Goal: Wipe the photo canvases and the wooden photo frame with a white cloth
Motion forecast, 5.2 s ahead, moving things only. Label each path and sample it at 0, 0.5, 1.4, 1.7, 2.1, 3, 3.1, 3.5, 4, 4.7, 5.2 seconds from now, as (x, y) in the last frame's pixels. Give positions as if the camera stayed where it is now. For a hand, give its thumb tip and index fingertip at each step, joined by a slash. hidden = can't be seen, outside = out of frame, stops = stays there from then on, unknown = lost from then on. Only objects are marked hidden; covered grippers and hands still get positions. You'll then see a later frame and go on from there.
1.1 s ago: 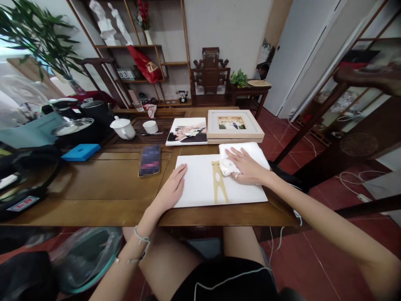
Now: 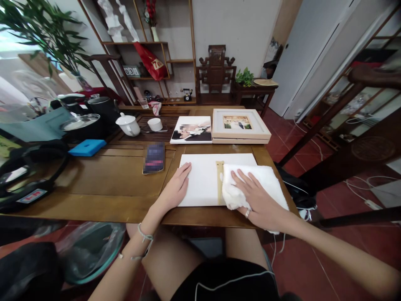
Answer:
white cloth: (253, 188) (240, 162) (241, 162) (234, 187) (227, 163) (218, 165) (217, 168) (211, 194) (197, 159) (255, 162) (215, 158)
right hand: (238, 202)/(228, 176) (224, 163)/(221, 149) (227, 163)/(222, 148) (227, 212)/(210, 190) (213, 168)/(209, 154) (201, 180)/(200, 160) (198, 190)/(197, 167) (195, 213)/(191, 187) (180, 159)/(183, 155) (241, 161)/(239, 156) (196, 156)/(199, 156)

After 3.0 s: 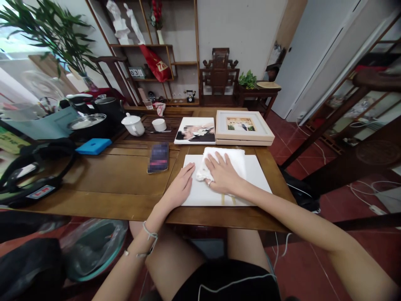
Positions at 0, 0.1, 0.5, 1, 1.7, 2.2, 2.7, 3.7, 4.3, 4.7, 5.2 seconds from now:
white cloth: (222, 166) (221, 169) (216, 194) (201, 159) (259, 164) (219, 159) (223, 159) (240, 170) (247, 186) (244, 164) (249, 180)
right hand: (205, 180)/(204, 160) (202, 190)/(201, 168) (199, 212)/(195, 187) (185, 159)/(188, 155) (245, 163)/(242, 158) (201, 156)/(203, 156) (210, 160)/(211, 153) (230, 174)/(221, 160) (241, 195)/(226, 178) (231, 171)/(224, 156) (240, 191)/(228, 171)

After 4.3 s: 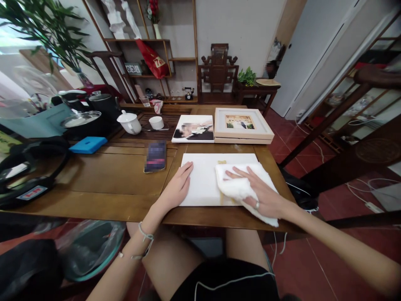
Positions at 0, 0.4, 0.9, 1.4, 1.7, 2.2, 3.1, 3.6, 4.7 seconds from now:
white cloth: (246, 186) (243, 163) (248, 180) (242, 186) (235, 178) (230, 195) (213, 196) (213, 200) (238, 158)
right hand: (240, 196)/(225, 178) (230, 170)/(223, 155) (239, 191)/(227, 170) (231, 208)/(217, 184) (223, 189)/(216, 173) (214, 225)/(204, 194) (195, 215)/(192, 187) (191, 233)/(190, 195) (229, 160)/(224, 149)

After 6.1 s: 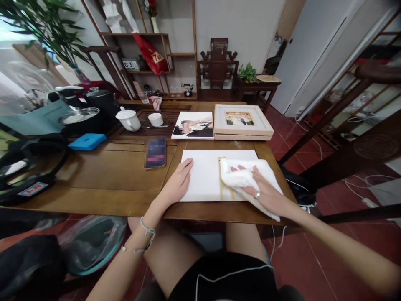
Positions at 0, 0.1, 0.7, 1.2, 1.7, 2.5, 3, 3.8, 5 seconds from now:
white cloth: (249, 181) (251, 174) (254, 182) (234, 157) (217, 185) (211, 178) (203, 154) (256, 180) (252, 166)
left hand: (191, 173)/(196, 162) (191, 173)/(196, 162) (190, 173)/(196, 162) (191, 173)/(196, 162) (190, 174)/(196, 162) (183, 167)/(190, 158) (190, 173)/(194, 172) (188, 173)/(186, 164) (184, 170)/(183, 164)
right hand: (240, 186)/(232, 170) (240, 174)/(234, 161) (242, 197)/(232, 182) (215, 161)/(213, 155) (206, 208)/(198, 185) (201, 199)/(194, 183) (190, 157)/(192, 154) (244, 196)/(234, 186) (263, 185)/(254, 170)

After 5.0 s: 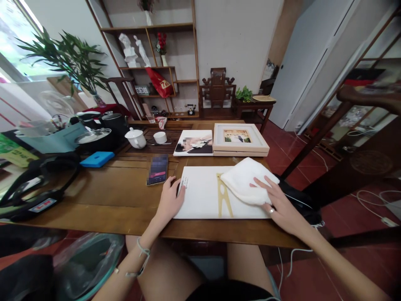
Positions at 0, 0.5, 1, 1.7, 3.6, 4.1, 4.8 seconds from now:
white cloth: (249, 181) (244, 184) (236, 184) hidden (234, 184) stops
large dark photo canvas with white back: (222, 192) (218, 187) (190, 201) (200, 137) (186, 166) (186, 158) (186, 162)
small white wedding photo canvas: (194, 142) (194, 142) (194, 142) hidden hidden (180, 131) (182, 140)
left hand: (184, 186)/(184, 179) (184, 182)/(184, 171) (152, 191)/(146, 175) (179, 173)/(170, 157) unknown
right hand: (261, 202)/(251, 186) (255, 207)/(243, 191) (219, 233)/(208, 203) (217, 166)/(219, 151) (200, 162)/(199, 155) (198, 143)/(198, 144) (199, 150)/(200, 152)

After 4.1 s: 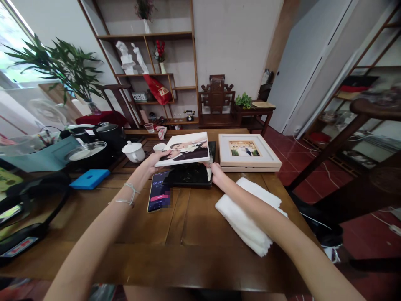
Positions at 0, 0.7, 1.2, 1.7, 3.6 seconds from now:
large dark photo canvas with white back: (190, 174) (190, 178) (191, 179) (195, 173) (198, 167)
small white wedding photo canvas: (185, 149) (188, 157) (190, 159) (195, 155) hidden
left hand: (173, 152)/(172, 153) (177, 159)/(176, 159) (182, 161)/(180, 163) (189, 157)/(182, 160) unknown
right hand: (204, 158)/(203, 159) (205, 166)/(205, 166) (206, 189)/(208, 173) (218, 180)/(215, 170) (266, 153)/(272, 155)

